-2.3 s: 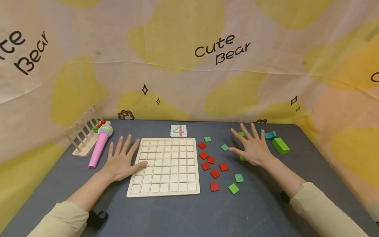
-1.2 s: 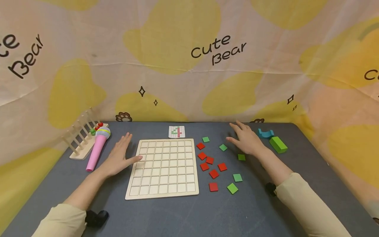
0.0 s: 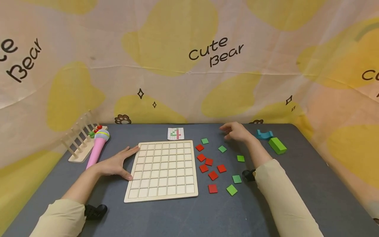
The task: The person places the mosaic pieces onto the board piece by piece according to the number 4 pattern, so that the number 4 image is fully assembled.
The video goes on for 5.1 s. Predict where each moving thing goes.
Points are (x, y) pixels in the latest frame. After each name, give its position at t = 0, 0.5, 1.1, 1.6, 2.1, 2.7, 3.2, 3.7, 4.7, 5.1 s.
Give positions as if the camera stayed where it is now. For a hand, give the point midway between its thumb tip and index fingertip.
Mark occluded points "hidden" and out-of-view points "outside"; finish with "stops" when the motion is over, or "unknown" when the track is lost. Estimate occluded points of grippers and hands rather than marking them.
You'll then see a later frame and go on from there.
green square tile: (205, 141) (205, 141) (205, 141) (202, 139) (185, 138) (173, 142) (173, 144) stops
right hand: (221, 133) (203, 140) (203, 143) (199, 138) (181, 137) (171, 139) (172, 142) (171, 144) (176, 135) (192, 135)

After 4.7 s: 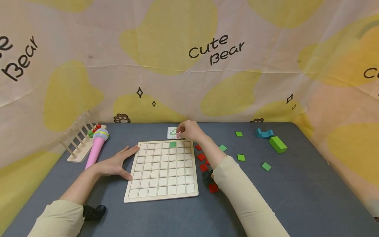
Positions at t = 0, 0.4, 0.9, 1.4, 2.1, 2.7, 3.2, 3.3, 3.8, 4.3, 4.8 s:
green square tile: (223, 148) (223, 148) (223, 148) (223, 148) (223, 148) (223, 148) (223, 148) (223, 148) (221, 145) (199, 140) (177, 143)
right hand: (176, 135) (192, 134) (210, 139) (226, 138) (221, 146) (220, 149) (221, 149) (221, 149) (219, 145) (196, 140) (174, 142)

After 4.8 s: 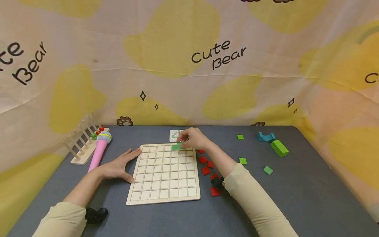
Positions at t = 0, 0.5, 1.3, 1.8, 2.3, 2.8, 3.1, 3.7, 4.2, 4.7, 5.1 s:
green square tile: (179, 145) (168, 148) (167, 153) stops
right hand: (176, 145) (166, 147) (164, 152) (164, 153) (164, 153) (176, 139) (197, 130) (229, 128) (235, 134) (236, 137) (234, 139)

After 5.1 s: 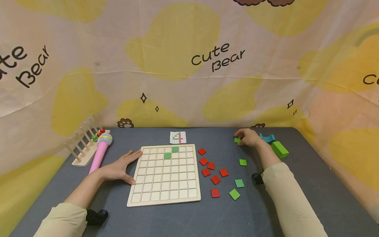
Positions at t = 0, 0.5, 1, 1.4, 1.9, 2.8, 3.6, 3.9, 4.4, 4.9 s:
lime green square tile: (237, 140) (237, 140) (232, 139) (217, 136) (199, 140) (168, 150) (155, 153) (157, 156) (159, 162) (159, 163)
right hand: (234, 140) (234, 141) (229, 138) (214, 136) (196, 139) (165, 150) (153, 152) (155, 155) (156, 160) (156, 161)

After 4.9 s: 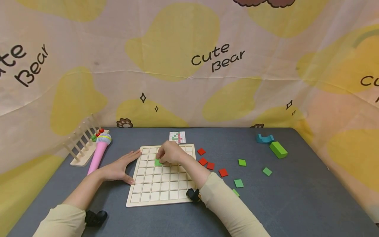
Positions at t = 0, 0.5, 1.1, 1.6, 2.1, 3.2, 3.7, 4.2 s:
right hand: (156, 161) (156, 162) (159, 149) (195, 137) (226, 145) (239, 161) stops

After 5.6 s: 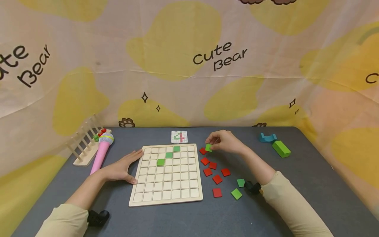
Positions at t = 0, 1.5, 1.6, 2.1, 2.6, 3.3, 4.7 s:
lime green square tile: (209, 147) (150, 161) (150, 161) (151, 169) stops
right hand: (206, 147) (148, 160) (147, 161) (149, 167) (149, 168) (149, 169) (211, 139)

